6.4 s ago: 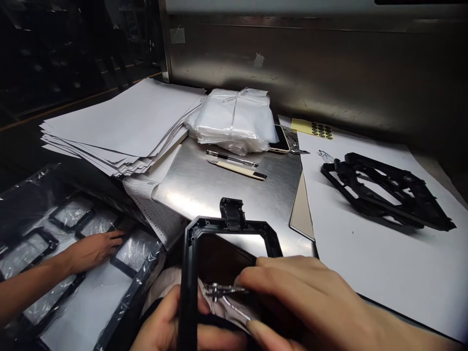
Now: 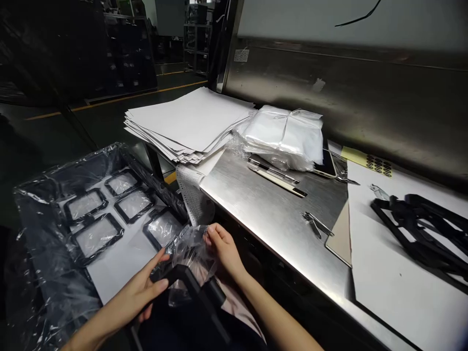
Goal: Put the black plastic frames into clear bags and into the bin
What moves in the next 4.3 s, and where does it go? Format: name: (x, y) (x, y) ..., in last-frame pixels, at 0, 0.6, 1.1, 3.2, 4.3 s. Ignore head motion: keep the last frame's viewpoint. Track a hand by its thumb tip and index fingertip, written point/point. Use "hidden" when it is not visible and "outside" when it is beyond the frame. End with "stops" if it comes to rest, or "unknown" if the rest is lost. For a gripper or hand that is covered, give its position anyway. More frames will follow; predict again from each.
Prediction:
black plastic frame: (183, 304) (181, 304) (182, 306) (201, 275) (124, 270)
clear plastic bag: (190, 255) (207, 282) (198, 280) (204, 270) (124, 270)
left hand: (165, 274)/(164, 248) (174, 280)/(175, 256) (175, 265)/(174, 281) (158, 273)/(161, 270) (114, 248)/(114, 238)
right hand: (208, 225)/(206, 238) (196, 323)/(189, 325) (220, 318)/(213, 318) (195, 311)/(187, 293) (195, 228)/(189, 216)

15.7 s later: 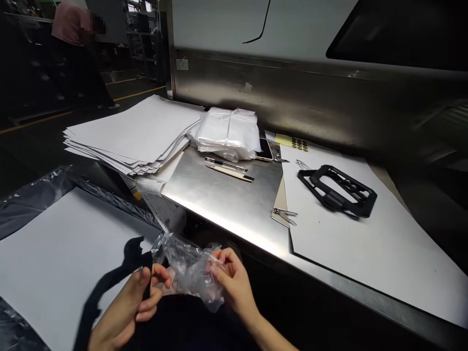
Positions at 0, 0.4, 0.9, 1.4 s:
black plastic frame: (117, 297) (131, 300) (166, 312) (178, 306)
clear plastic bag: (189, 269) (185, 267) (190, 254) (196, 285)
left hand: (154, 259)/(168, 275) (180, 267)/(174, 271) (161, 272)/(163, 249) (167, 281)/(167, 266)
right hand: (211, 266)/(221, 264) (208, 261)/(210, 268) (208, 234)/(205, 247) (210, 324)/(211, 336)

